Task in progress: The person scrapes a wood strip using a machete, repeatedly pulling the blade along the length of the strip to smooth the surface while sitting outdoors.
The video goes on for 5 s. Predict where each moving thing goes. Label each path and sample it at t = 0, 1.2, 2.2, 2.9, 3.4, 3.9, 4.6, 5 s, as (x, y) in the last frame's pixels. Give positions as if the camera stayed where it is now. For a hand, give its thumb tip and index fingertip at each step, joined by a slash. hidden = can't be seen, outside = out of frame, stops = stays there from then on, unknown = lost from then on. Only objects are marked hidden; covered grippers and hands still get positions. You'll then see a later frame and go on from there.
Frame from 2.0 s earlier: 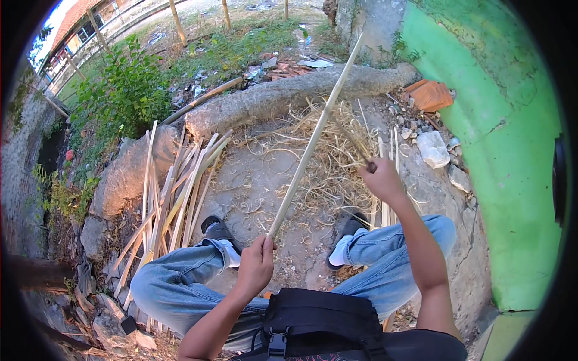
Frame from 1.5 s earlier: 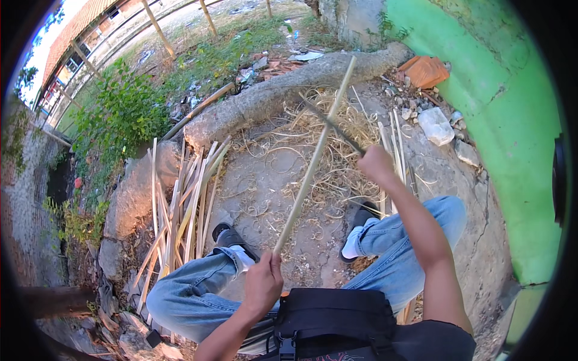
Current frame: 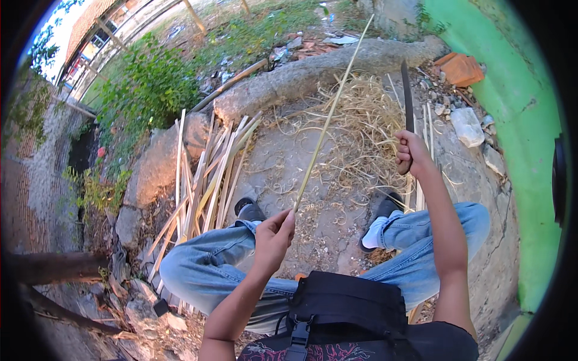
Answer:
machete: (408, 113) (303, 196) (325, 181) (303, 207) (299, 207) (304, 200) (302, 196) (297, 206)
pale bamboo strip: (317, 151) (309, 164) (310, 183) stops
left hand: (292, 213)/(294, 206) (303, 208)/(308, 205) (311, 219)/(316, 221) (306, 216)/(308, 224) (304, 219)/(306, 225) (307, 219)/(309, 225) (306, 218)/(312, 223) (304, 217)/(307, 226)
right hand: (397, 131)/(405, 138) (341, 213)/(347, 211) (349, 203)/(356, 201) (340, 216)/(344, 216) (335, 221)/(340, 220) (337, 216)/(342, 216) (333, 215)/(340, 216) (332, 219)/(336, 218)

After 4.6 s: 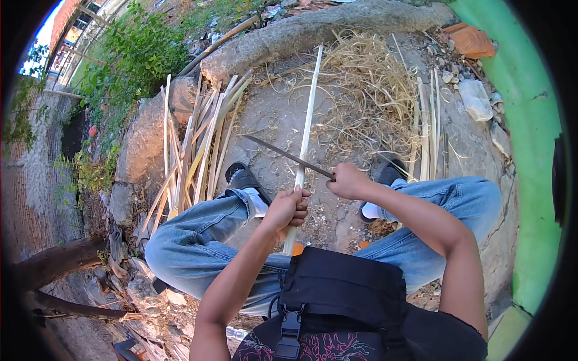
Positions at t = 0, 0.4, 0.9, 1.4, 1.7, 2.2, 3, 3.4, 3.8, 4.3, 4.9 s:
machete: (297, 160) (291, 171) (297, 161) (329, 141) (329, 139) (304, 158) (364, 96) (402, 81) (334, 96) (430, 92) (409, 50)
pale bamboo strip: (304, 150) (305, 150) (302, 150) (308, 148) (306, 150) (300, 144) (314, 127) (312, 119) (310, 126) (269, 119) (149, 145)
left hand: (301, 186)/(308, 192) (299, 185)/(303, 195) (296, 185)/(300, 196) (297, 185)/(300, 196) (296, 188)/(299, 199) (288, 167)/(297, 177) (299, 170)/(301, 183) (293, 168)/(296, 180) (290, 176)/(286, 185) (257, 150)/(255, 152) (143, 190)/(133, 187)
right hand: (332, 182)/(340, 183) (331, 186)/(335, 185) (335, 180)/(339, 176) (357, 163)/(361, 162) (355, 159)/(361, 156) (335, 175)/(342, 172) (375, 117)/(381, 118) (392, 101)/(395, 109) (360, 123)/(364, 123) (415, 92)/(421, 100) (392, 67)/(400, 80)

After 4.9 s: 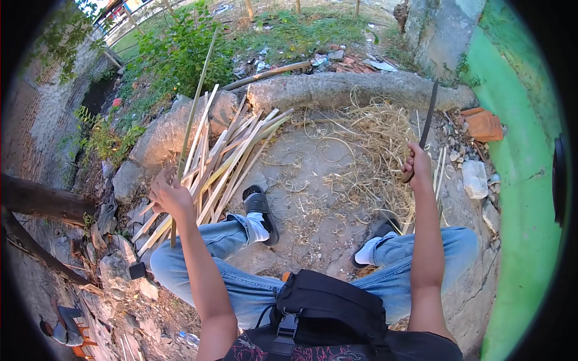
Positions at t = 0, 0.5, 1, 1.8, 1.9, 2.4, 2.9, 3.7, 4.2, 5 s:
machete: (425, 129) (414, 113) (522, 187) (401, 281) (402, 281) (410, 283) (417, 282) (418, 288) (426, 288) (460, 211)
pale bamboo strip: (187, 140) (203, 155) stops
bamboo strip with one dark side: hidden hidden hidden (416, 260) (416, 260) (417, 260) (421, 259) (427, 256) (431, 245) (452, 178)
left hand: (172, 176)/(163, 169) (213, 217)/(203, 219) (235, 237)/(225, 230) (246, 243)/(238, 229) (250, 245)/(242, 232) (290, 269)/(280, 255) (297, 243)/(284, 231) (321, 234)/(311, 223) (322, 237)/(310, 225) (382, 197)/(384, 186)
right hand: (409, 140)/(413, 151) (399, 127)/(403, 139) (490, 211)/(485, 227) (386, 298)/(395, 302) (387, 298)/(396, 301) (389, 298)/(397, 302) (394, 298)/(403, 300) (397, 298)/(400, 296) (404, 298)/(408, 303) (426, 279)/(433, 283)

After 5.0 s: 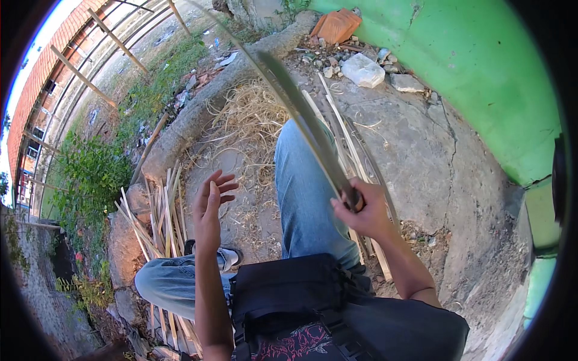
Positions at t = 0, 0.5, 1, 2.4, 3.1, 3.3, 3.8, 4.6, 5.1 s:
machete: (309, 122) (223, 150) (235, 97) (205, 121) (212, 181) (216, 203) (218, 203) (235, 151) (252, 151)
bamboo strip with one dark side: (287, 104) (185, 217) (160, 277) (209, 206) (216, 211) (218, 212) (216, 217) (220, 231) (211, 237)
left hand: (217, 182)/(223, 170) (156, 210)/(160, 208) (149, 270)/(155, 267) (199, 197)/(215, 200) (201, 204)/(216, 210) (204, 205)/(220, 211) (205, 209)/(216, 220) (213, 219)/(222, 229) (206, 230)/(215, 238)
right hand: (336, 200)/(348, 198) (259, 199)/(264, 198) (229, 138)/(242, 131) (231, 143)/(257, 143) (247, 184)/(261, 178) (250, 199)/(258, 192) (250, 183)/(248, 180) (269, 150)/(274, 147) (256, 151)/(269, 152)

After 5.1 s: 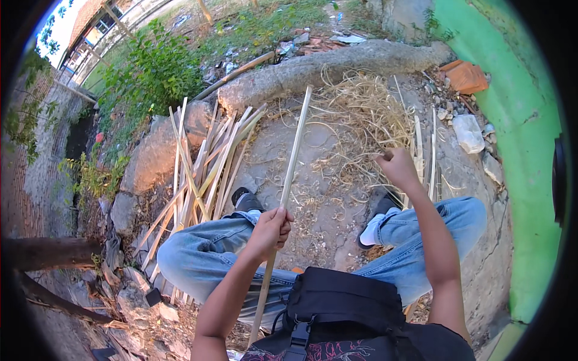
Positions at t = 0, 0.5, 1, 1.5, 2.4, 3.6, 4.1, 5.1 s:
machete: (370, 152) (298, 199) (408, 130) (292, 197) (418, 148) (416, 148) (305, 188) (326, 149)
bamboo strip with one dark side: (282, 212) (289, 204) (281, 210) (288, 204) (289, 215) (301, 220) (293, 213) (289, 212)
left hand: (284, 204)/(290, 218) (291, 199)/(297, 212) (283, 205)/(290, 216) (289, 200)/(294, 216) (290, 210)/(293, 224) (300, 213)/(300, 230) (294, 202)/(298, 216) (290, 200)/(293, 215)
right hand: (376, 155)/(384, 163) (340, 206)/(344, 205) (398, 147)/(400, 157) (333, 210)/(338, 206) (409, 161)/(407, 164) (414, 161)/(415, 165) (342, 203)/(348, 201) (347, 175)/(357, 181)

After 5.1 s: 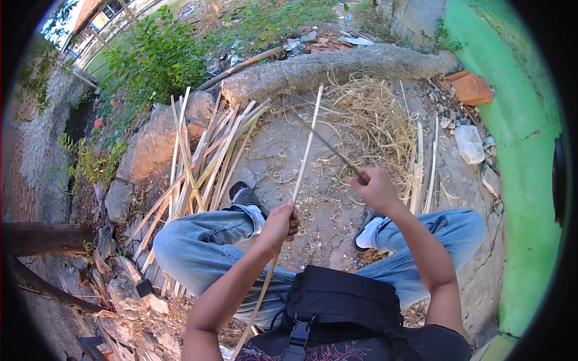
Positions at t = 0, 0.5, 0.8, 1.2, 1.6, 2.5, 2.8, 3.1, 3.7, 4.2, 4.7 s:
machete: (332, 149) (298, 197) (393, 177) (370, 146) (298, 190) (302, 181) (324, 156) (397, 150) (320, 180) (328, 168) (335, 149)
bamboo strip with one dark side: (291, 209) (296, 213) (300, 213) (295, 211) (296, 206) (295, 206) (301, 215) (299, 210) (305, 206) (307, 205) (302, 204)
left hand: (292, 198)/(294, 213) (296, 200)/(295, 219) (295, 207)/(294, 226) (292, 196)/(305, 211) (295, 202)/(301, 212) (294, 201)/(297, 210) (303, 212)/(300, 219) (299, 205)/(299, 215) (305, 201)/(308, 206) (312, 200)/(314, 204) (305, 196)/(314, 201)
right hand: (352, 177)/(361, 183) (338, 208)/(343, 209) (392, 172)/(395, 174) (368, 161)/(372, 168) (340, 208)/(342, 205) (345, 197)/(352, 197) (358, 185)/(361, 185) (401, 164)/(405, 165) (361, 200)/(365, 199) (366, 189)/(369, 193) (363, 182)/(371, 187)

